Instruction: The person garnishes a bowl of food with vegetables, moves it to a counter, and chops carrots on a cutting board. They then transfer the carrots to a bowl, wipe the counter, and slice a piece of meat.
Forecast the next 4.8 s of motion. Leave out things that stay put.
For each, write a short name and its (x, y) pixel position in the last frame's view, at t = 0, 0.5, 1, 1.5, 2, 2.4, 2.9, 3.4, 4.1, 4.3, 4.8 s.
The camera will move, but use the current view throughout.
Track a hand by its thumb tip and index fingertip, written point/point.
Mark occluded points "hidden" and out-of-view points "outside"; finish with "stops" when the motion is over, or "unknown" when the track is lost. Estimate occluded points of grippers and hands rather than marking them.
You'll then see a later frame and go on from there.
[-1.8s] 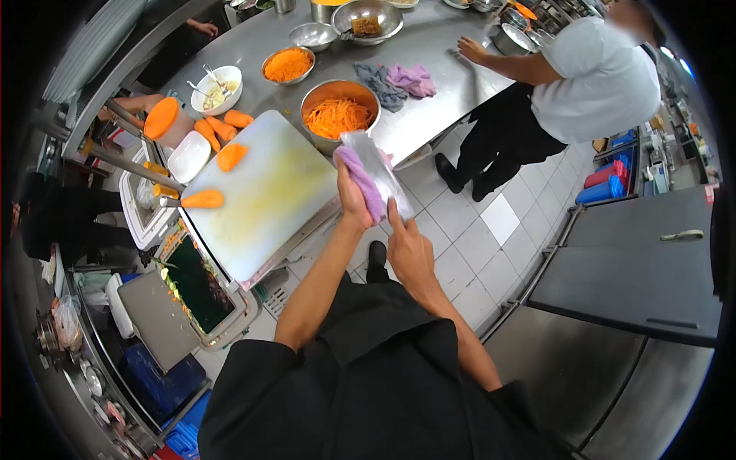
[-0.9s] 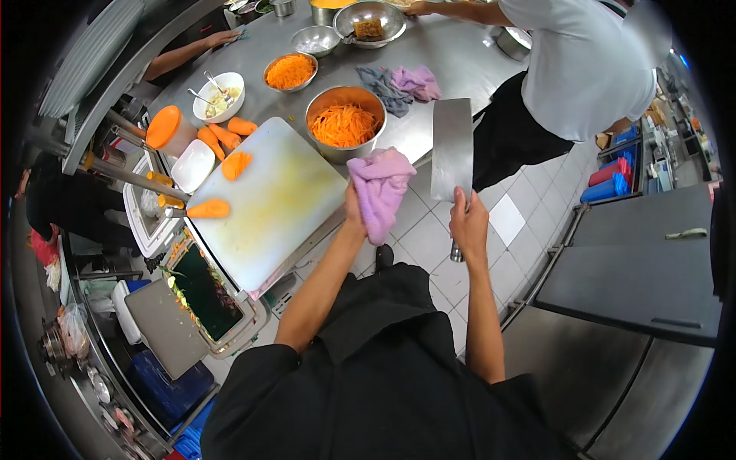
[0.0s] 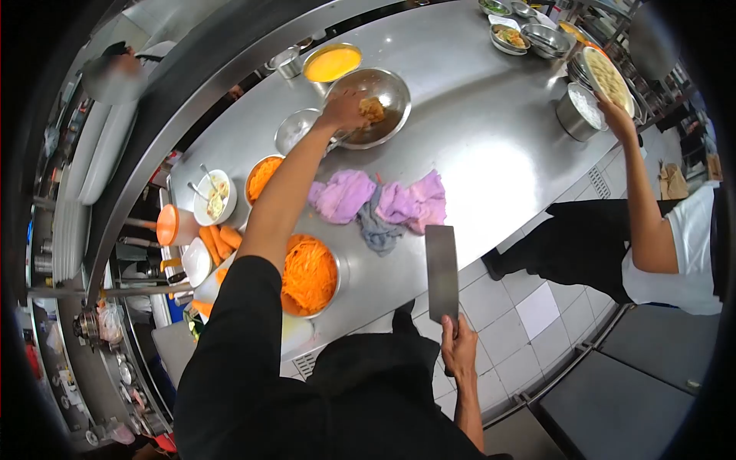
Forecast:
steel cleaver: (443, 282) (445, 261) (382, 286) (269, 328) (274, 324) (274, 319) (272, 310) (273, 308) (277, 315) stops
golden-brown block of meat: (370, 110) (368, 110) (253, 190) (247, 327) (242, 329) (258, 323) (243, 329) (244, 329) (248, 328) (248, 326) (230, 286)
left hand: (367, 114)/(362, 92) (370, 112)/(360, 94) (241, 191)/(240, 176) (238, 334)/(238, 322) (240, 343)/(236, 328) (259, 333)/(244, 304) (251, 341)/(241, 325) (250, 340)/(240, 326) (257, 340)/(235, 317) (257, 337)/(237, 315) (244, 296)/(220, 288)
right hand: (447, 314)/(446, 319) (448, 296)/(449, 303) (384, 326)/(387, 331) (280, 351)/(290, 352) (285, 349)/(294, 347) (286, 343)/(294, 341) (287, 337)/(294, 333) (286, 333)/(293, 328) (287, 337)/(294, 334) stops

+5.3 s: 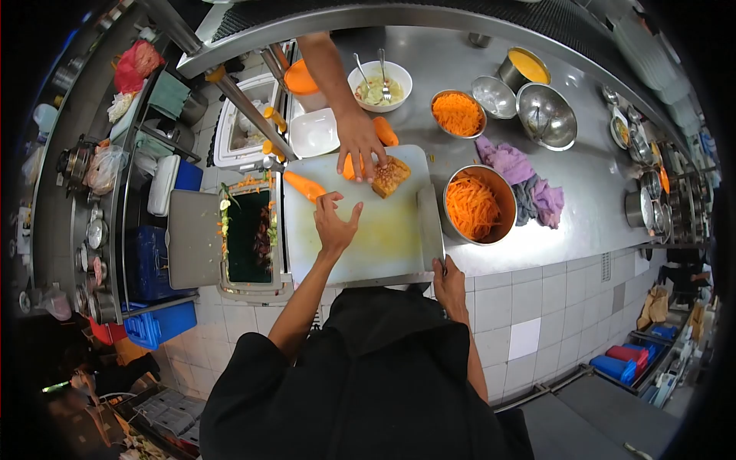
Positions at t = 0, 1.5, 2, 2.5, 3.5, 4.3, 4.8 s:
steel cleaver: (431, 233) (434, 225) (436, 227) (427, 220) (417, 177) (406, 191) (406, 191)
left hand: (361, 203)/(340, 195) (311, 198)/(304, 192) (325, 205)/(319, 198) (318, 211)/(314, 204) (287, 207)/(275, 200) (287, 193)/(277, 191) (284, 193)/(275, 193)
right hand: (436, 257)/(438, 260) (431, 262)/(437, 259) (431, 263)/(440, 254) (427, 260)/(434, 248) (412, 220)/(420, 200) (399, 116)/(404, 118) (377, 87)/(376, 82)

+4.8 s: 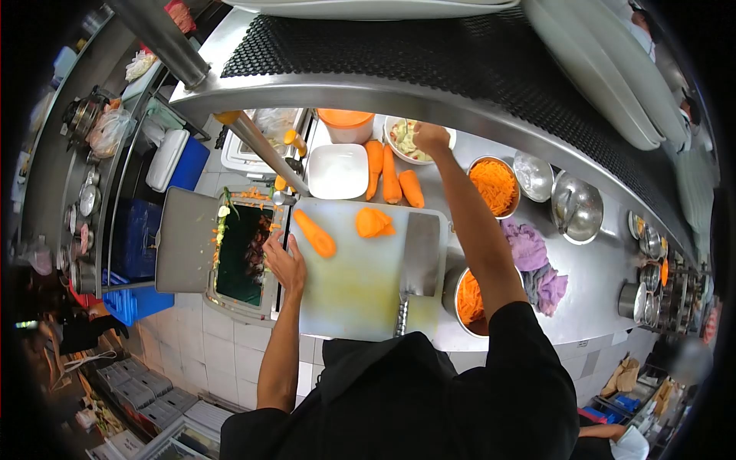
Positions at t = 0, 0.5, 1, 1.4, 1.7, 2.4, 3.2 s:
right hand: (416, 131)/(416, 125) (411, 142)/(416, 128) (419, 137)/(423, 130) (417, 139)/(417, 132) (421, 133)/(424, 130) (421, 141)/(422, 134) (437, 127)/(442, 126)

